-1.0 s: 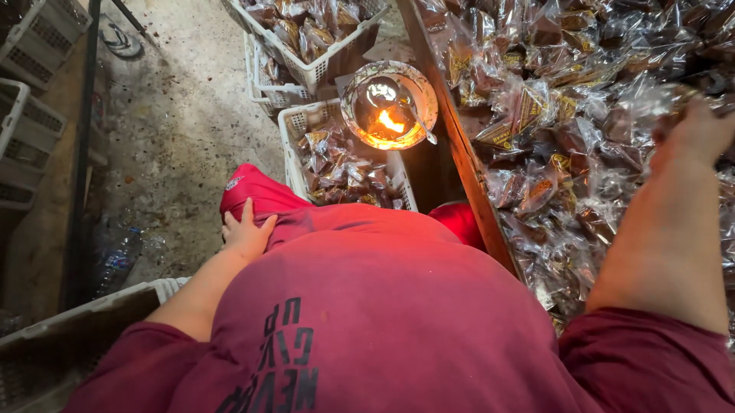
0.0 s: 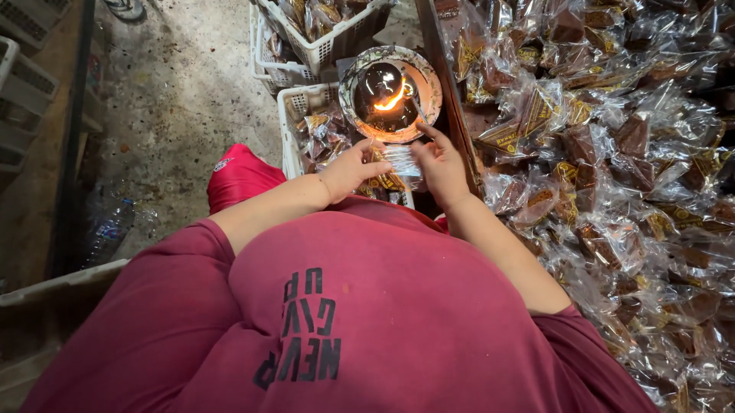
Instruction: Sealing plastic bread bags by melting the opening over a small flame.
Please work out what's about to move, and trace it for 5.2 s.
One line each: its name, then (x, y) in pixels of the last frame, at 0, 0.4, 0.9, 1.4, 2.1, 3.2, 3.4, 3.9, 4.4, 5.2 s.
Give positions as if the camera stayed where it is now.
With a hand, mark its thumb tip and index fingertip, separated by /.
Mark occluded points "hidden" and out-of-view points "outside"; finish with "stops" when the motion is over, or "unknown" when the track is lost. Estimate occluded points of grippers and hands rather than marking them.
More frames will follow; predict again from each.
clear plastic bag of brown bread with yellow label: (393, 168) (391, 163) (384, 147) (397, 163) (370, 179) hidden hidden hidden hidden hidden
clear plastic bag of brown bread with yellow label: (525, 119) (525, 119) (525, 119) (525, 119) (521, 106) (390, 165) (380, 167) (381, 164) (385, 159) (375, 167)
left hand: (387, 166)/(380, 150) (385, 154)/(381, 138) (395, 145)/(391, 150) (395, 175)/(394, 158) (375, 166)/(362, 151) (379, 170)/(375, 161) (374, 159)/(370, 154) (388, 185)/(387, 169) (353, 127)/(351, 110) (370, 162)/(372, 145)
right hand: (417, 145)/(421, 123) (409, 144)/(407, 149) (439, 127)/(437, 126) (411, 144)/(408, 149) (488, 106)/(509, 87) (401, 150)/(401, 130) (391, 165)/(401, 164) (383, 149)/(383, 143) (378, 143)/(383, 152) (375, 157)/(381, 165)

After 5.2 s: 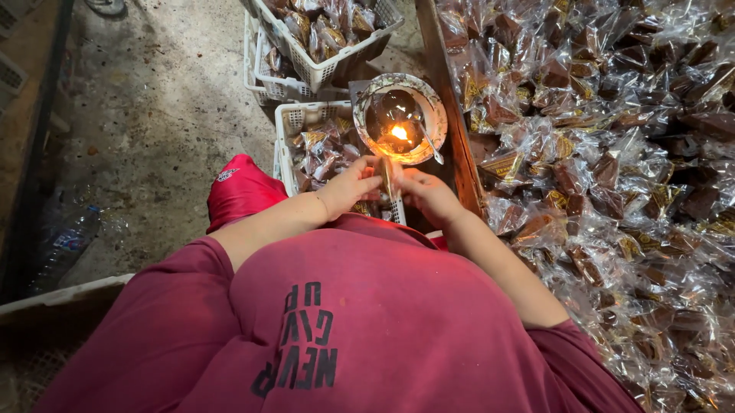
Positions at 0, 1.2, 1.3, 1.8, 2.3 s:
clear plastic bag of brown bread with yellow label: (505, 164) (386, 192) (381, 194) (385, 194) (386, 188)
left hand: (385, 182)/(385, 165) (391, 193)/(392, 174) (389, 194)/(388, 172) (383, 182)/(378, 181) (394, 209)/(392, 186)
right hand: (392, 177)/(396, 185) (400, 193)/(416, 159) (402, 187)/(412, 175) (403, 189)/(405, 182) (415, 166)/(417, 152)

